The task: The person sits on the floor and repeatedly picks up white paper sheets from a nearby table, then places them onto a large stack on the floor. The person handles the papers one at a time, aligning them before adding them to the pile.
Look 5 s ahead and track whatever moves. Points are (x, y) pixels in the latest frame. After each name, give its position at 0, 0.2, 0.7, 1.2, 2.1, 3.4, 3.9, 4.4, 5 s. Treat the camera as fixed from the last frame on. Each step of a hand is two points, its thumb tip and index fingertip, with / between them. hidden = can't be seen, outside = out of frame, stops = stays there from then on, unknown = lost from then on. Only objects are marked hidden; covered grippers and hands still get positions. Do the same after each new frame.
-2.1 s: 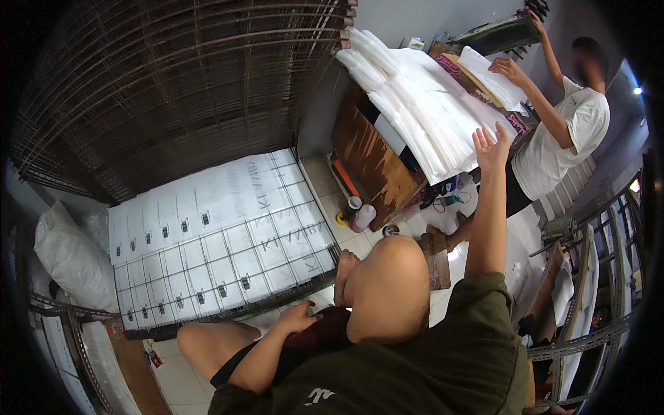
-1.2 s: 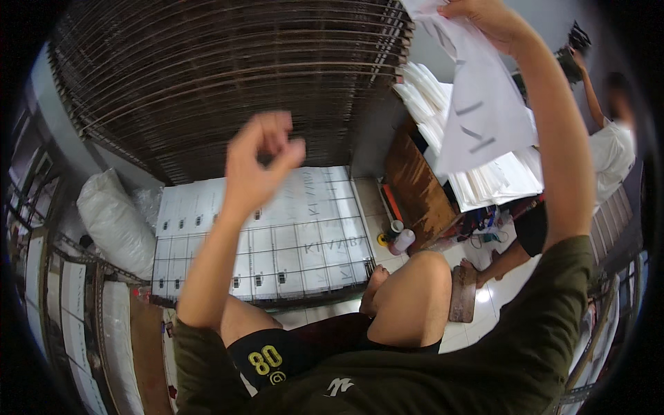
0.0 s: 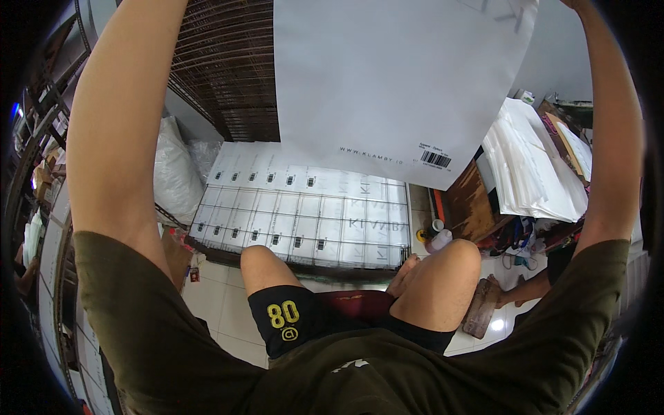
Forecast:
white printed KLAMBY sheet: (394, 67) (399, 58) (401, 50) (399, 44) (371, 79) (372, 185) (368, 185) (369, 183) (373, 175)
left hand: outside outside outside outside outside (357, 309)/(353, 305) (358, 310)/(352, 304) (356, 311)/(352, 305) (360, 300)/(349, 294)
right hand: outside outside outside outside outside (410, 194)/(409, 183) (405, 192)/(404, 181) (407, 190)/(406, 180) (412, 156)/(403, 140)

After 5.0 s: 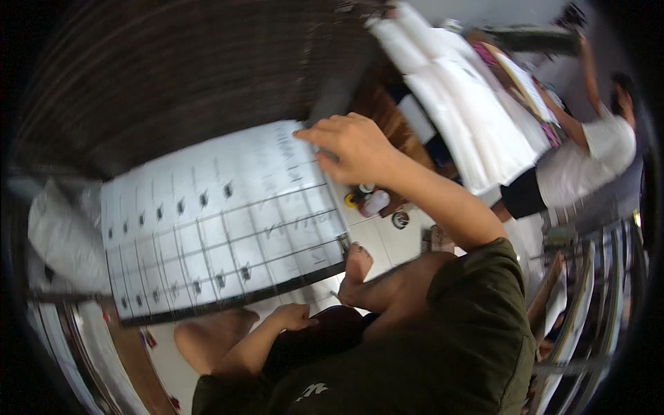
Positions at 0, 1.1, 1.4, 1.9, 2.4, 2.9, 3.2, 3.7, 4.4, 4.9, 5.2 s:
white printed KLAMBY sheet: (477, 112) (517, 138) (525, 139) (500, 129) (501, 128) (495, 126) (500, 130) (527, 160) (549, 204) (546, 214) (543, 213)
left hand: (319, 323)/(304, 318) (469, 111)/(442, 125) (456, 105)/(456, 106) (461, 62)/(455, 58) (465, 64)/(458, 59) (460, 60)/(452, 54) (467, 59)/(459, 54) (490, 125)/(478, 105) (545, 244)/(539, 226) (545, 256)/(537, 241) (545, 258)/(536, 242)
right hand: (333, 151)/(312, 130) (464, 149)/(466, 139) (496, 168)/(501, 149) (512, 126)/(499, 118) (498, 115)/(486, 106) (493, 109)/(482, 105) (511, 126)/(499, 127) (521, 245)/(526, 247) (516, 240)/(504, 218) (519, 232)/(509, 207) (516, 232)/(504, 208)

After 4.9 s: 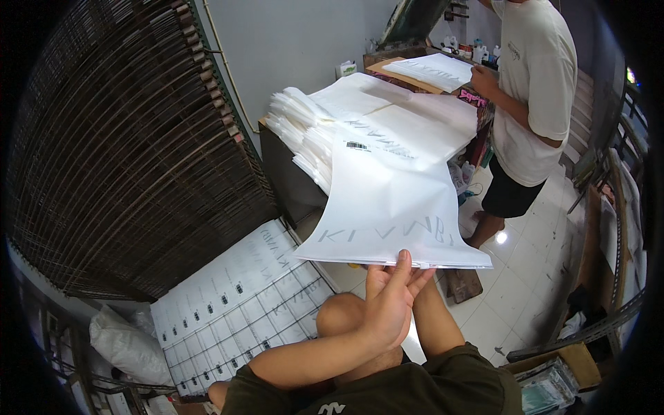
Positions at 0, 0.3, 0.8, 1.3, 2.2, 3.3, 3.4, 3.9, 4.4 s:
white printed KLAMBY sheet: (390, 211) (388, 211) (342, 200) (189, 202) (212, 350) (141, 373) (146, 375) (185, 368) (189, 366)
left hand: (404, 253)/(404, 239) (404, 254)/(402, 241) (264, 136)/(263, 129) (116, 162)/(121, 159) (206, 357)/(189, 344) (313, 379)/(313, 367) (320, 380)/(321, 364) (327, 376)/(328, 359) (331, 376)/(331, 359)
right hand: (437, 227)/(410, 211) (434, 229)/(408, 214) (444, 249)/(416, 239) (433, 235)/(410, 227) (232, 340)/(217, 340) (141, 350)/(131, 343) (160, 356)/(148, 344) (216, 367)/(208, 351) (226, 361)/(217, 346)

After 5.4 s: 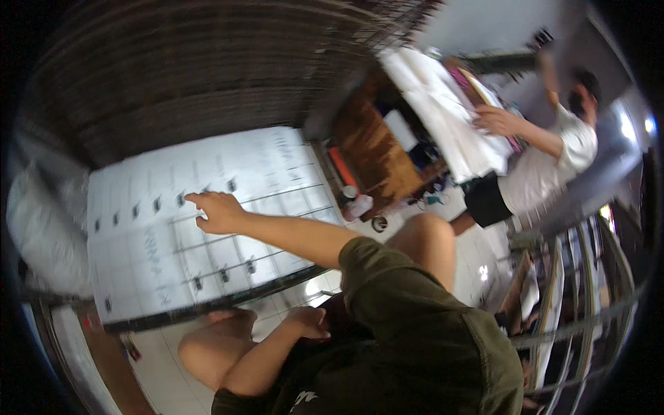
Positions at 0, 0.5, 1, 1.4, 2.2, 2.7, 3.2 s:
white printed KLAMBY sheet: hidden (469, 125) (476, 138) (482, 136) (445, 132) (440, 131) (436, 135)
left hand: (326, 336)/(319, 321) (315, 322)/(297, 311) (312, 316)/(296, 308) (299, 320)/(285, 312) (277, 320)/(263, 310) (271, 325)/(256, 317) (262, 327)/(256, 326)
right hand: (201, 221)/(188, 200) (447, 139)/(455, 124) (455, 145)/(456, 139) (470, 136)/(475, 129) (471, 140)/(465, 129) (472, 141)/(464, 126) (474, 134)/(466, 125)

